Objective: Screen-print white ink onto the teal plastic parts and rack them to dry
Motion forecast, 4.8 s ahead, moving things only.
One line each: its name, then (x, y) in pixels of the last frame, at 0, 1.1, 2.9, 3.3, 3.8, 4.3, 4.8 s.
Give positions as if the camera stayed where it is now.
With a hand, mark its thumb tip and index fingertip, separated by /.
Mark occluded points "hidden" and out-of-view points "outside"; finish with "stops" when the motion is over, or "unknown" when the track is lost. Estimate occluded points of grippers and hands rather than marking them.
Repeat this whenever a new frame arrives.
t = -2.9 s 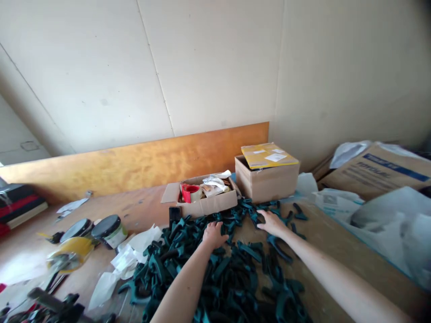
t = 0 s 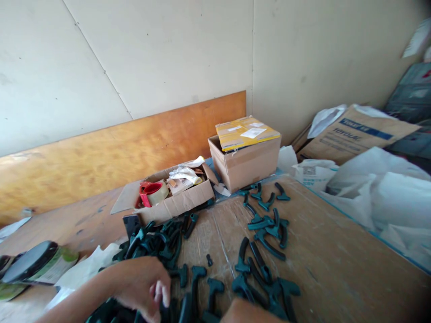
pile of teal plastic parts: (168, 283) (155, 256) (174, 298) outside outside outside outside
left hand: outside/(167, 319) (252, 202)/(248, 188) (238, 241)/(237, 227) (182, 309)/(191, 293) unknown
right hand: outside (263, 203)/(264, 204) (257, 245)/(256, 244) (201, 317)/(197, 286) outside/(274, 315) outside outside

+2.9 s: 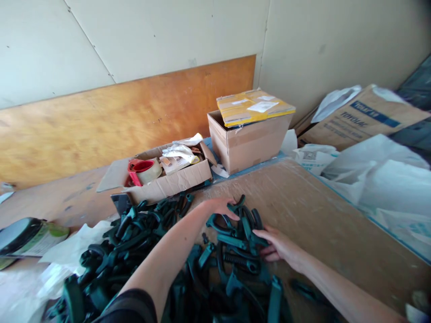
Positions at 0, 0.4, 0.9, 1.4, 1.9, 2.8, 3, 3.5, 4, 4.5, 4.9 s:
pile of teal plastic parts: (168, 274) outside outside outside outside outside outside outside outside outside outside
left hand: (236, 223)/(234, 208) (176, 288)/(186, 271) unknown
right hand: (256, 226)/(253, 225) (197, 299)/(192, 267) outside/(273, 295) outside/(263, 304) outside outside outside outside/(299, 320) outside outside unknown

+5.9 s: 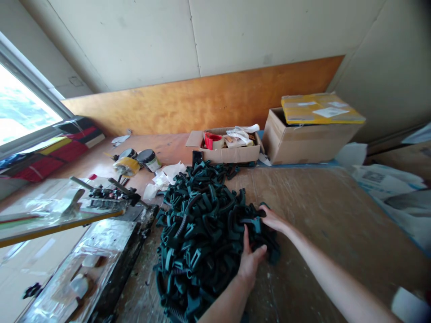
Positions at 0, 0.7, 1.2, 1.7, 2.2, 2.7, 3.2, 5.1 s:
teal plastic part: hidden hidden (264, 289) (264, 289) (264, 289) (264, 289) (264, 289) (63, 286)
flattened cardboard sheet: (30, 260) (30, 260) (30, 260) (30, 260) (30, 260) (30, 260) (30, 260) outside
left hand: (264, 246)/(245, 227) (211, 247)/(204, 229) (172, 244)/(167, 229) (167, 259)/(160, 242) (164, 268)/(157, 251) (158, 289)/(154, 272) (174, 318)/(153, 292) outside
right hand: (256, 217)/(257, 210) (207, 226)/(214, 208) (189, 213)/(185, 201) (251, 196)/(247, 195) (257, 198)/(249, 193) unknown

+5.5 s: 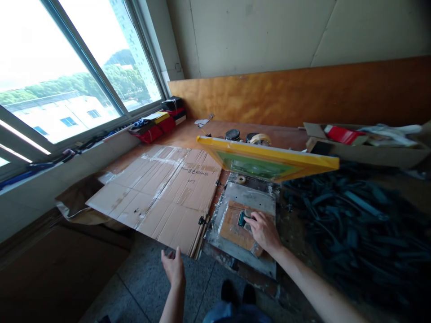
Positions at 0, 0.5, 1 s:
yellow-edged screen printing frame: (264, 161) (262, 161) (241, 223)
left hand: (176, 244)/(162, 247) (202, 147)/(214, 148) (209, 212)/(209, 203)
right hand: (250, 221)/(243, 217) (267, 213)/(268, 205) (257, 193)/(257, 180)

